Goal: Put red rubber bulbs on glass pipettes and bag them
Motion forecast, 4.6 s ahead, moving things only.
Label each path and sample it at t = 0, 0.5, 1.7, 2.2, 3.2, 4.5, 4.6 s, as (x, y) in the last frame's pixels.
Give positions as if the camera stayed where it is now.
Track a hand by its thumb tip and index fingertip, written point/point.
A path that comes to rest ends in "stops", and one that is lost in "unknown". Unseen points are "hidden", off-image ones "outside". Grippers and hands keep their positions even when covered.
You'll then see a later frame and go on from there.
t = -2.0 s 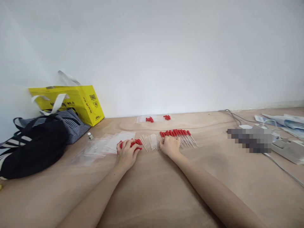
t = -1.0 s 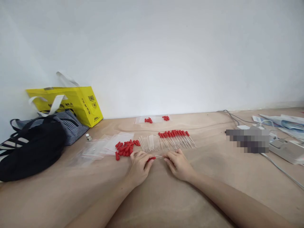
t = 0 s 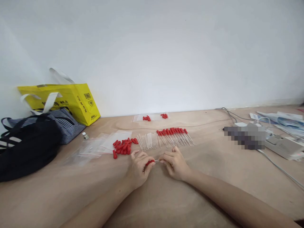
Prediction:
red rubber bulb: (150, 162) (149, 160) (159, 134) hidden hidden hidden hidden
red rubber bulb: hidden hidden hidden (137, 146) (151, 156) (147, 157) (145, 156)
left hand: (154, 162)/(154, 164) (152, 160)/(152, 163) (132, 151)/(131, 148) (136, 148)/(138, 148) (150, 157)/(152, 157) (151, 158)/(151, 160) (150, 157)/(150, 153)
right hand: (163, 160)/(160, 163) (160, 159)/(157, 161) (160, 139)/(162, 141) (158, 138)/(161, 141) (166, 159)/(159, 156) (163, 160)/(158, 159) (164, 159)/(160, 159)

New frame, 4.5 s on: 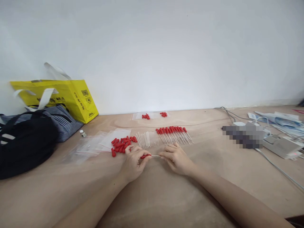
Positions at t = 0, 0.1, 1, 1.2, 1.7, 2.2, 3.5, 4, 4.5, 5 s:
red rubber bulb: (146, 156) (144, 154) (159, 133) hidden hidden hidden hidden hidden hidden hidden
red rubber bulb: hidden hidden hidden hidden (132, 146) (151, 161) (150, 161) (151, 159) (174, 131) hidden
clear glass pipette: hidden hidden hidden hidden hidden (164, 153) (160, 161) (158, 158) hidden hidden
left hand: (150, 157)/(150, 158) (149, 155)/(149, 152) (131, 149)/(131, 148) (131, 149)/(130, 147) (132, 148)/(132, 148) (152, 162)/(155, 161) (153, 161)/(154, 163) (152, 159)/(155, 159) (134, 149)/(133, 141) (131, 148)/(130, 148)
right hand: (162, 158)/(157, 158) (163, 157)/(159, 157) (160, 139)/(159, 139) (158, 138)/(159, 139) (158, 135)/(159, 138) (170, 156)/(163, 155) (165, 161)/(161, 165) (161, 160)/(156, 160) (176, 135)/(174, 133) (172, 135)/(171, 136)

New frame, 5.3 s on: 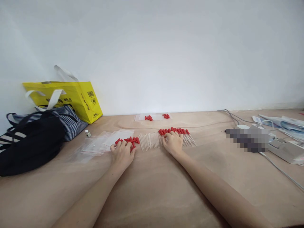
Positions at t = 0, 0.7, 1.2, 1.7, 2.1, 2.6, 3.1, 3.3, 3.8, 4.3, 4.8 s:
red rubber bulb: hidden (143, 150) (152, 155) (151, 157) (154, 163) (154, 165) (154, 164) (153, 159) (160, 133) hidden hidden
clear glass pipette: hidden (159, 135) (164, 154) (161, 157) (163, 162) (163, 163) (162, 163) (161, 159) hidden hidden hidden
left hand: (135, 148)/(132, 149) (143, 151)/(145, 150) (153, 157)/(154, 156) (153, 157)/(154, 158) (156, 163)/(157, 166) (157, 165)/(157, 168) (157, 164)/(158, 166) (155, 159)/(157, 162) (135, 150)/(131, 145) (130, 143)/(132, 141) (132, 142)/(133, 142)
right hand: (165, 137)/(165, 138) (164, 138)/(163, 139) (172, 159)/(161, 153) (166, 160)/(160, 159) (170, 160)/(166, 164) (168, 163)/(164, 167) (165, 162)/(162, 166) (165, 162)/(159, 162) (162, 139)/(161, 140) (159, 138)/(161, 140) (159, 139)/(160, 139)

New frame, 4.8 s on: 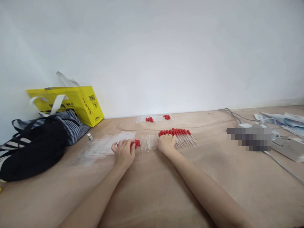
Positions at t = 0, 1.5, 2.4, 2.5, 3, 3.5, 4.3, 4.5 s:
red rubber bulb: hidden (157, 161) (154, 157) (154, 156) (160, 135) (158, 136) stops
clear glass pipette: hidden (166, 161) (164, 158) (163, 157) hidden hidden hidden (164, 144)
left hand: (134, 144)/(135, 144) (159, 161)/(160, 164) (156, 156)/(157, 157) (153, 154)/(153, 148) (133, 149)/(132, 146) (134, 154)/(130, 153) (131, 146)/(130, 149) (143, 152)/(143, 152)
right hand: (160, 140)/(161, 140) (172, 162)/(166, 163) (169, 160)/(165, 160) (169, 158)/(165, 158) (163, 142)/(161, 140) (160, 141)/(160, 143) (158, 140)/(161, 145) (167, 145)/(171, 150)

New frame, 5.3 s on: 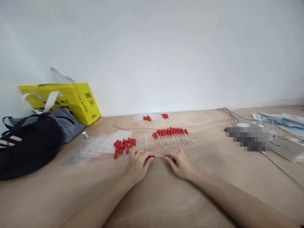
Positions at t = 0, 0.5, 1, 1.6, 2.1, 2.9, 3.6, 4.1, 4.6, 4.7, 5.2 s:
red rubber bulb: (152, 156) (150, 158) (151, 162) (154, 165) (149, 157) (155, 135) hidden hidden hidden hidden hidden
clear glass pipette: (162, 156) (160, 158) (161, 161) (161, 164) (161, 158) hidden hidden hidden hidden hidden hidden
clear glass pipette: hidden hidden hidden hidden hidden hidden hidden (163, 155) (161, 158) (161, 159) (162, 161)
left hand: (152, 158)/(153, 159) (152, 159)/(154, 160) (154, 163)/(155, 165) (155, 165)/(157, 167) (150, 157)/(149, 148) (128, 150)/(127, 147) (126, 150)/(129, 147) (149, 159)/(152, 159) (152, 158)/(154, 159) (153, 159)/(154, 161) (154, 163)/(155, 165)
right hand: (167, 158)/(164, 160) (167, 160)/(160, 159) (166, 162)/(162, 164) (164, 163)/(161, 166) (164, 157)/(160, 159) (155, 140)/(157, 141) (163, 143)/(162, 142) (174, 160)/(163, 154) (166, 162)/(160, 159) (166, 163)/(160, 160) (169, 163)/(162, 164)

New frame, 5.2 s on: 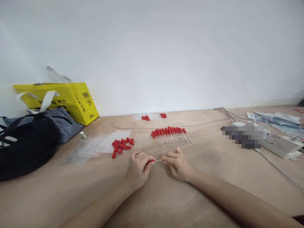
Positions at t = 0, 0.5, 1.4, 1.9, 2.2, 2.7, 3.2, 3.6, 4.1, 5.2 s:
red rubber bulb: (150, 161) (151, 164) (165, 129) hidden hidden hidden hidden hidden hidden hidden
red rubber bulb: hidden hidden hidden hidden hidden (122, 148) (149, 153) (156, 153) (165, 153) (165, 151)
left hand: (153, 161)/(154, 164) (154, 164)/(155, 167) (128, 147)/(124, 140) (127, 148)/(127, 145) (126, 148)/(127, 147) (124, 149)/(126, 148) (151, 156)/(148, 153) (141, 154)/(137, 150) (130, 150)/(131, 149) (145, 159)/(154, 155)
right hand: (167, 161)/(161, 163) (163, 163)/(159, 166) (171, 137)/(169, 134) (167, 137)/(167, 138) (167, 138)/(167, 139) (166, 139)/(166, 141) (153, 151)/(151, 151) (161, 153)/(154, 153) (164, 153)/(167, 156) (164, 153)/(163, 150)

